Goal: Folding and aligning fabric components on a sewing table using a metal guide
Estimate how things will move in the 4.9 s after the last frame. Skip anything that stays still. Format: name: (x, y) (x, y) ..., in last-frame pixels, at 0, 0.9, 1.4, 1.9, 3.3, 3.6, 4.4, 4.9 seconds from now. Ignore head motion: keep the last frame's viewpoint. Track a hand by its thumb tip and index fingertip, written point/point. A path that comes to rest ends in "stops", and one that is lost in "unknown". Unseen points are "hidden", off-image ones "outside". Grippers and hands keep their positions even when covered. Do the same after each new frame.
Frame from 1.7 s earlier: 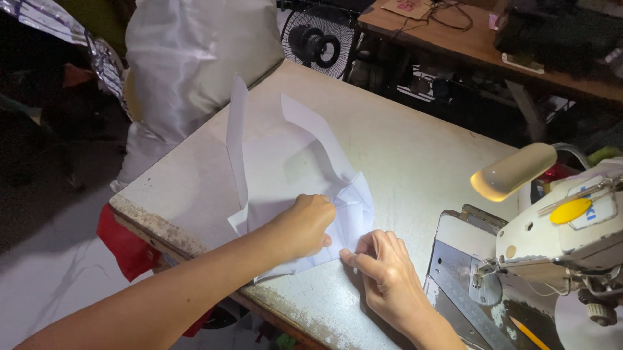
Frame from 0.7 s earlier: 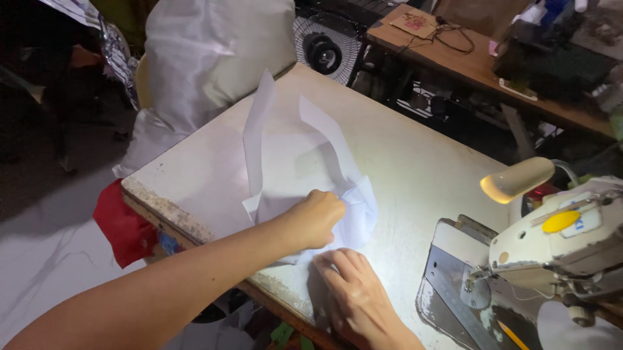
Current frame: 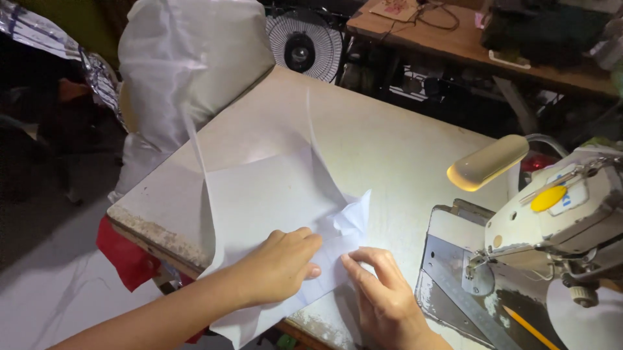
white pleated fabric piece: (273, 219) (277, 214) (279, 210) (286, 207) (295, 205) (294, 206) (289, 207) (289, 208)
left hand: (318, 270)/(305, 263) (321, 266)/(338, 246) (319, 258)/(325, 249) (321, 260)/(323, 252) (317, 253)/(315, 260) (316, 255)/(314, 262) stops
right hand: (356, 276)/(346, 258) (354, 278)/(339, 268) (352, 289)/(337, 265) (357, 287)/(340, 263) (353, 292)/(345, 274) (349, 296)/(343, 277) (348, 296)/(336, 275) (350, 294)/(336, 277)

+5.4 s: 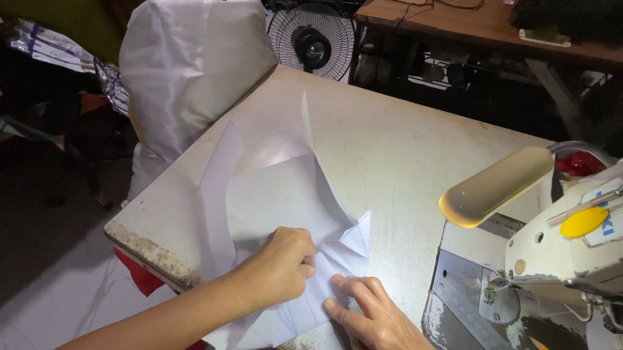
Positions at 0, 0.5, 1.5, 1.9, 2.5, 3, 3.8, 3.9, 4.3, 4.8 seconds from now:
left hand: (304, 268)/(295, 276) (305, 267)/(304, 277) (303, 267)/(305, 267) (307, 267)/(309, 258) (304, 264)/(306, 258) (313, 262)/(318, 247) (311, 260)/(326, 258) (309, 261)/(325, 257) (313, 259)/(322, 256) (310, 260)/(319, 263)
right hand: (342, 318)/(328, 300) (340, 321)/(328, 296) (357, 321)/(325, 301) (354, 321)/(326, 303) (364, 323)/(327, 301) (353, 313)/(342, 313) (338, 302)/(360, 309) (342, 303)/(364, 311) (350, 309)/(366, 316) (356, 316)/(362, 325)

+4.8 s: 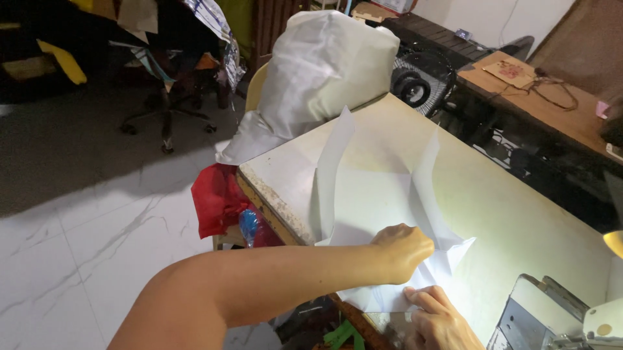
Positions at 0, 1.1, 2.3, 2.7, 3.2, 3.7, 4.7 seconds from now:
left hand: (397, 260)/(406, 265) (382, 292)/(396, 294) (391, 296)/(389, 288) (382, 276)/(391, 286) (378, 266)/(393, 283) (396, 275)/(401, 278) (399, 261)/(402, 264)
right hand: (420, 325)/(422, 334) (427, 331)/(435, 344) (442, 332)/(427, 307) outside/(526, 332) (494, 343)/outside (413, 299)/(408, 299) (446, 340)/(439, 328)

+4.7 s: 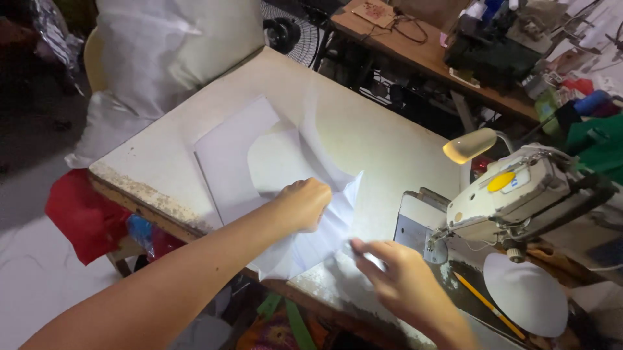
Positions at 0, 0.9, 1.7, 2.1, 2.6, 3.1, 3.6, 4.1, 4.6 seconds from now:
white pleated fabric piece: (287, 182) (278, 196) (278, 195) (280, 193) (279, 182) (278, 182) (283, 186) (274, 182) (279, 185)
metal ruler: (419, 306) (389, 285) (377, 282) (379, 281) (437, 299) (440, 287) (448, 277) stops
left hand: (307, 213)/(310, 216) (304, 229)/(305, 196) (304, 225)/(303, 197) (305, 225)/(303, 197) (304, 223)/(303, 196) (306, 222)/(303, 196) (300, 226)/(302, 200) (298, 223)/(308, 193) (299, 223)/(307, 198)
right hand: (356, 269)/(350, 260) (319, 247)/(317, 235) (313, 239)/(311, 227) (314, 234)/(316, 228) (390, 269)/(382, 249) (387, 257)/(390, 232) (347, 247)/(337, 219) (338, 210)/(332, 210) (351, 237)/(342, 226)

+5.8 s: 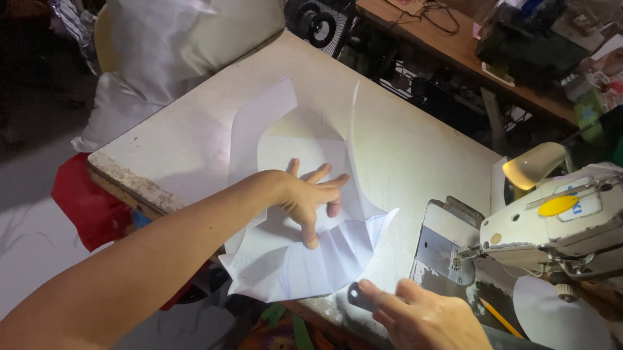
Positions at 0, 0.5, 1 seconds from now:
white pleated fabric piece: (302, 199) (301, 203) (315, 200)
metal ruler: (428, 329) (429, 341) (478, 320)
left hand: (308, 248)/(323, 222) (311, 254)/(324, 223) (337, 245)/(341, 216)
right hand: (379, 314)/(363, 279) (387, 321)/(376, 290) (431, 290)/(429, 260)

